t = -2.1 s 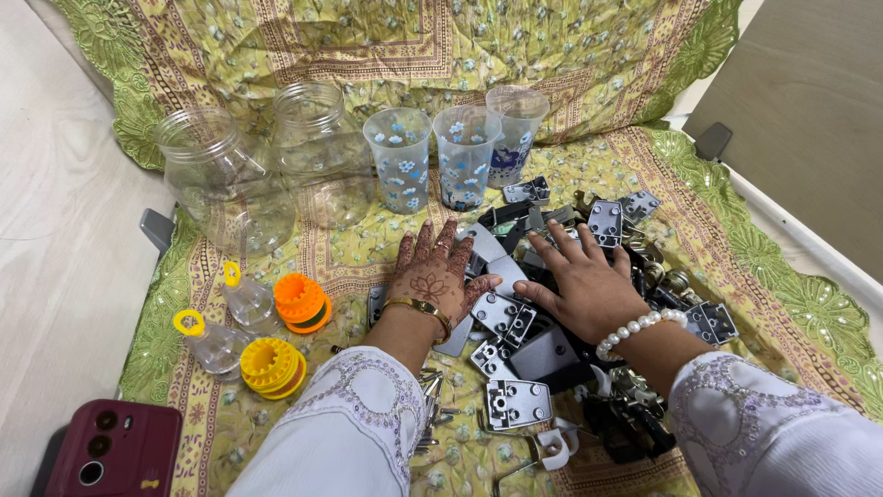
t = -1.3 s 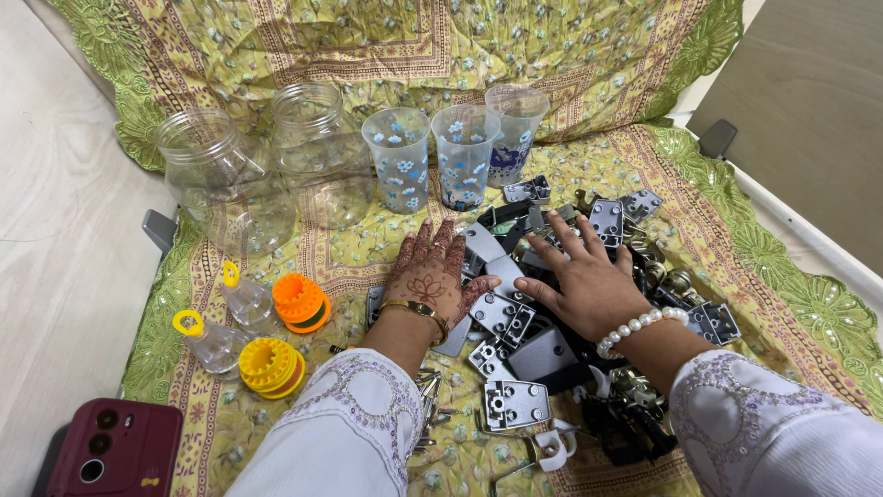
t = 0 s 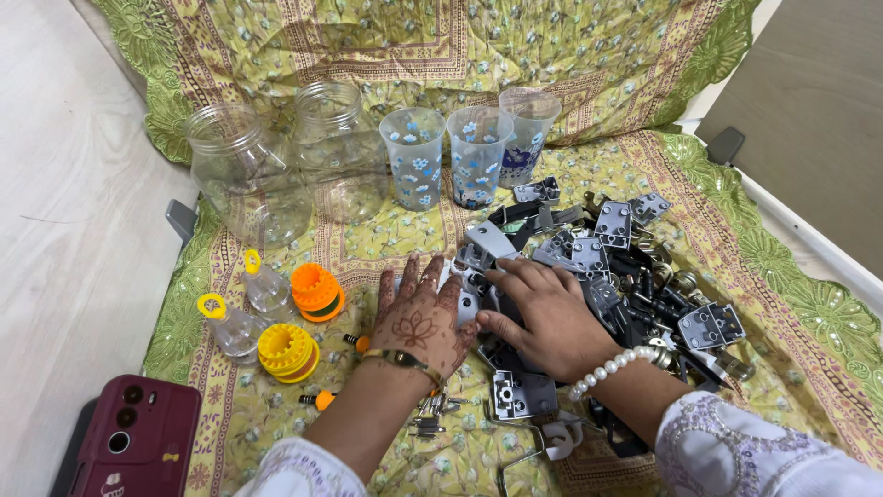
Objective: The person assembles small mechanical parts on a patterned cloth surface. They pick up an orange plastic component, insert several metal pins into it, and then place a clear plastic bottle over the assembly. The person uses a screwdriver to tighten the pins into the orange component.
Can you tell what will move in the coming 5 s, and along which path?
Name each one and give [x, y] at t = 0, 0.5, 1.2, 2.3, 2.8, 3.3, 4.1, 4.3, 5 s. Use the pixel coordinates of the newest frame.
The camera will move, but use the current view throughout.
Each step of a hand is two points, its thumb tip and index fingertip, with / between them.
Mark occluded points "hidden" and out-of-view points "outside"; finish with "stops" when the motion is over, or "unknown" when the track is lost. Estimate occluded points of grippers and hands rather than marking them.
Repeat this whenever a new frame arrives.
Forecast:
pile of grey and black hardware parts: [596, 308] [588, 305] [594, 306] [611, 295] [612, 292] [621, 281] [625, 293] stops
small grey bracket with holes: [396, 295] [396, 295] [396, 295] [401, 293] [437, 288] [467, 272] hidden hidden hidden
bent metal handle: [527, 456] [527, 456] [527, 456] [527, 456] [527, 456] [527, 456] [536, 433] [542, 422] [577, 400]
white plastic hook clip: [561, 436] [561, 436] [561, 436] [561, 436] [561, 436] [561, 436] hidden hidden [618, 420]
left hand: [473, 328]/[452, 270] [464, 364]/[435, 316] [487, 360]/[473, 321] [475, 301]/[455, 263] [475, 311]/[476, 284] [496, 300]/[504, 261] [515, 323]/[486, 264] [517, 332]/[491, 272] [550, 330]/[527, 271]
right hand: [484, 318]/[492, 272] [468, 353]/[468, 305] [493, 382]/[482, 335] [534, 321]/[517, 292] [520, 377]/[504, 340] [563, 341]/[533, 308] [543, 433]/[525, 391] [560, 405]/[535, 382] [593, 369]/[568, 355]

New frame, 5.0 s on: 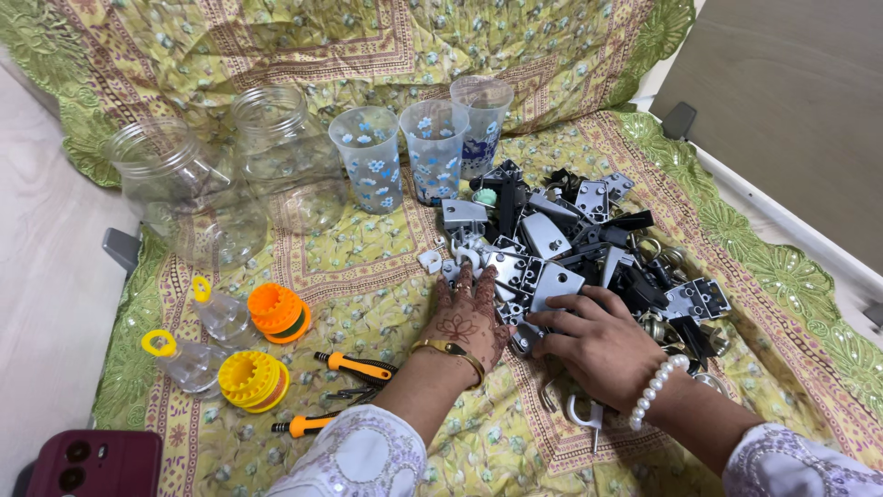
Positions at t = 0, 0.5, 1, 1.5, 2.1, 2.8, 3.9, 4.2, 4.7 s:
orange plastic bit holder: [280, 313] [280, 313] [279, 316] [361, 283] [451, 319] [440, 326] stops
orange and black screwdriver handle: [359, 367] [359, 367] [359, 367] [359, 367] [359, 367] [355, 377] [413, 286] [437, 284] [439, 296]
pile of grey and black hardware parts: [586, 279] [578, 280] [567, 286] stops
left hand: [514, 326]/[488, 267] [398, 289]/[362, 245] [307, 322]/[277, 279] [379, 301]/[355, 235] [462, 340]/[457, 279] [379, 369]/[373, 345] [415, 304]/[416, 277] [434, 295]/[436, 242] [432, 300]/[436, 240]
right hand: [559, 361]/[534, 350] [490, 364]/[478, 351] [452, 380]/[450, 365] [458, 383]/[455, 357] [472, 376]/[480, 335] [470, 390]/[467, 349] stops

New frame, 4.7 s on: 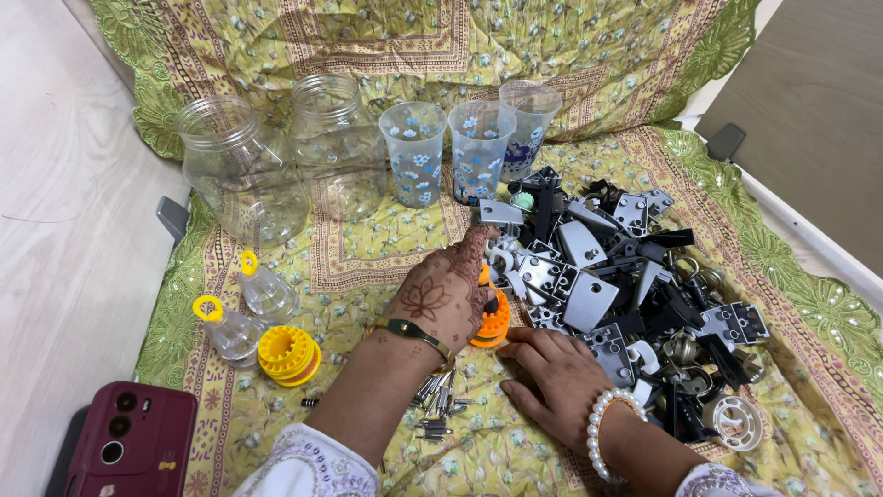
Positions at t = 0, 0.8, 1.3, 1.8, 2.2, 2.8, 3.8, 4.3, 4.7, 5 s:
small metal screwdriver bit: hidden hidden hidden hidden hidden [474, 348] [473, 314] [474, 317] [472, 318] hidden
left hand: [481, 291]/[490, 233] [476, 316]/[476, 268] [483, 402]/[469, 372] [475, 413]/[459, 387] [460, 399]/[453, 393] [474, 349]/[478, 337] [470, 316]/[467, 308] [472, 322]/[464, 317] [469, 321]/[462, 315] [467, 339]/[457, 316]

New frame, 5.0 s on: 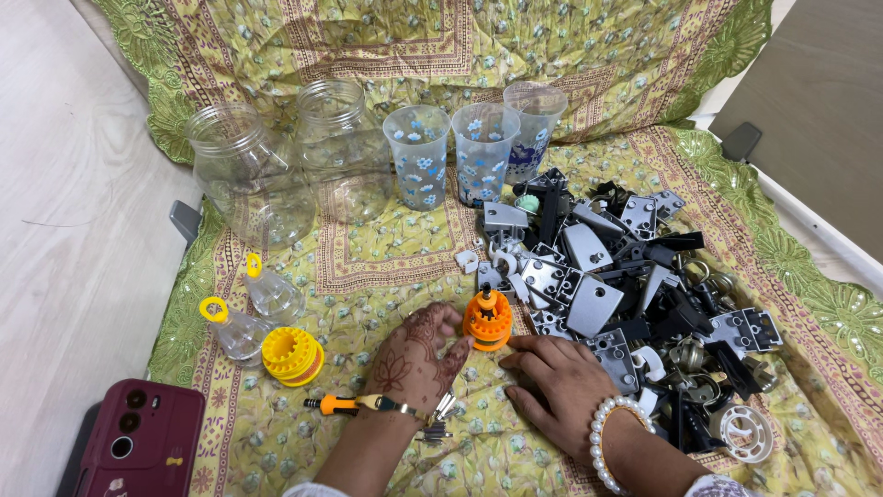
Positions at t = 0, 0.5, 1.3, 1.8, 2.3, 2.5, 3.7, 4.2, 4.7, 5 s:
small metal screwdriver bit: hidden hidden [457, 343] [479, 317] [480, 322] [479, 326] hidden hidden hidden hidden
left hand: [469, 342]/[459, 320] [448, 392]/[443, 383] [473, 341]/[470, 328] [477, 323]/[471, 319] [477, 328]/[474, 322] [478, 330]/[470, 319] [450, 416]/[445, 411] [455, 411]/[457, 393] [448, 372]/[459, 369] [459, 348]/[464, 347]

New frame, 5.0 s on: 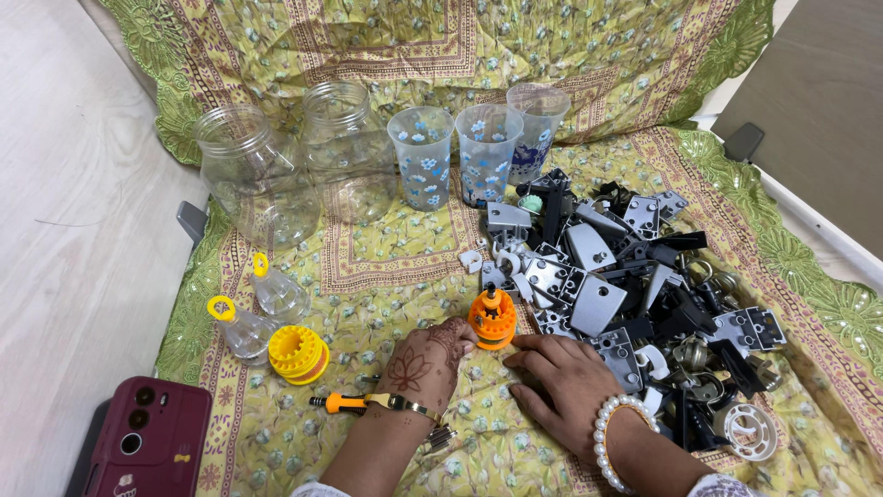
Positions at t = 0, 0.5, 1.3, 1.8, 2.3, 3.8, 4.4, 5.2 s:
left hand: [462, 346]/[467, 344] [495, 325]/[488, 313] [482, 327]/[481, 309] [476, 323]/[471, 295] [482, 326]/[483, 304] [503, 337]/[454, 279] [517, 340]/[481, 292] [491, 338]/[479, 297]
right hand: [518, 391]/[512, 360] [516, 388]/[512, 359] [517, 391]/[512, 360] [517, 389]/[512, 359] [517, 389]/[512, 358] [518, 390]/[512, 358] [521, 390]/[514, 357] [514, 349]/[528, 309]

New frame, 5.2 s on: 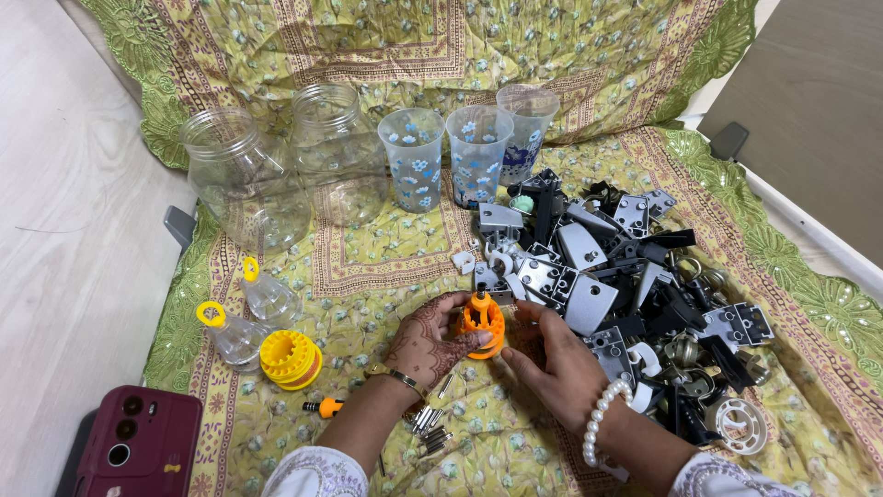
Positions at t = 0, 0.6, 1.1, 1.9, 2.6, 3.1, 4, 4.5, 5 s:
small metal screwdriver bit: hidden hidden hidden hidden [444, 358] [459, 322] [469, 324] hidden hidden
left hand: [486, 342]/[474, 300] [470, 323]/[473, 300] [468, 318]/[468, 292] [454, 373]/[435, 359] [433, 366]/[432, 362] [459, 329]/[458, 317] [472, 329]/[467, 294] [462, 369]/[440, 349] [441, 374]/[434, 370]
right hand: [509, 351]/[523, 312] [490, 347]/[504, 291] [491, 345]/[512, 297] [486, 346]/[506, 293] stops

